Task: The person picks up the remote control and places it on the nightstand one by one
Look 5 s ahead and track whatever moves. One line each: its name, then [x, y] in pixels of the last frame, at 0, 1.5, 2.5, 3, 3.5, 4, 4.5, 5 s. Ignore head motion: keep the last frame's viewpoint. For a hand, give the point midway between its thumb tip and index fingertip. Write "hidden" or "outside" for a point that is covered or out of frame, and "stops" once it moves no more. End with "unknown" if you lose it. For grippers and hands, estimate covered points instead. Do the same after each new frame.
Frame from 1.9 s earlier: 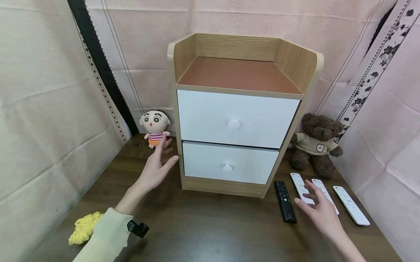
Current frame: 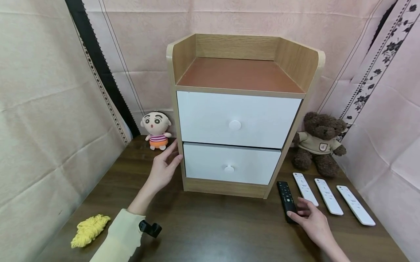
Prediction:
black remote control: [287, 201] [289, 200] [291, 201] [294, 202] [304, 192] [315, 178] [324, 166] [327, 153]
right hand: [291, 205] [294, 212] [297, 212] [301, 212] [309, 202] [321, 190] [331, 182] [335, 173]

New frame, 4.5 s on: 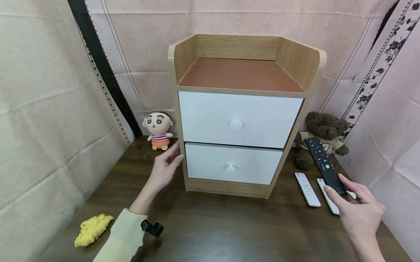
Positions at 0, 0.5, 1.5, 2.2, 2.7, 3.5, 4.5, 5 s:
black remote control: [325, 166] [329, 153] [277, 112] [234, 77] [215, 62] [211, 67] [208, 76] [204, 74]
right hand: [333, 181] [337, 172] [288, 132] [243, 91] [219, 75] [215, 82] [213, 84] [204, 80]

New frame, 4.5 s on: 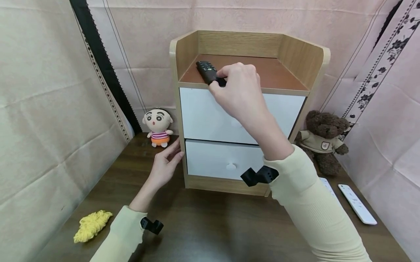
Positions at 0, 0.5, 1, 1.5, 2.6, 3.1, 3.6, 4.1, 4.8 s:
right hand: [215, 81] [206, 77] [202, 77] [215, 75] [327, 134] [329, 166] [319, 187] [312, 192] [311, 193]

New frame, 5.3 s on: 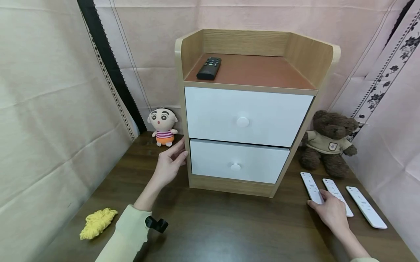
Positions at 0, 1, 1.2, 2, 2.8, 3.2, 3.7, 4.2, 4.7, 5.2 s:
white remote control: [312, 188] [309, 187] [310, 186] [320, 174] [339, 153] [343, 143] [346, 135] [326, 126] [282, 104] [267, 83]
right hand: [313, 196] [315, 197] [316, 197] [324, 186] [345, 170] [349, 163] [352, 160] [334, 150] [294, 126] [278, 102]

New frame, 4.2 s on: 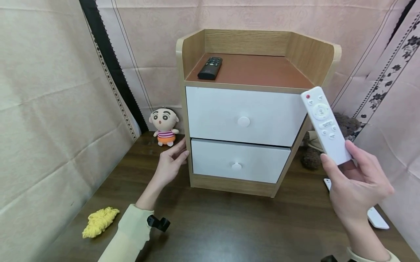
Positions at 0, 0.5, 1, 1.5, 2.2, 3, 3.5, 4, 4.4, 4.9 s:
white remote control: [326, 125] [282, 103] [267, 82] [247, 70] [240, 61] [242, 68] [239, 68] [236, 69] [232, 69] [230, 69]
right hand: [335, 150] [295, 126] [278, 102] [256, 82] [246, 71] [246, 73] [241, 70] [242, 71] [239, 72] [238, 71]

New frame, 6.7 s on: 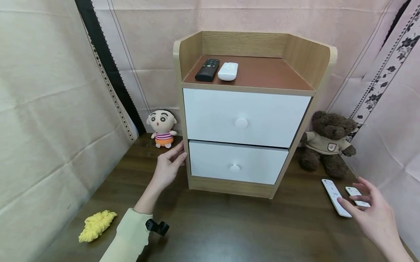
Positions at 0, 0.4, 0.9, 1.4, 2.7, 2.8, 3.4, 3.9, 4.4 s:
white remote control: [336, 197] [336, 197] [336, 197] [338, 198] [335, 197] [334, 197] [336, 197] [341, 197] [346, 186]
right hand: [347, 187] [351, 199] [347, 204] [346, 207] [339, 204] [340, 205] [341, 206] [349, 207] [352, 198]

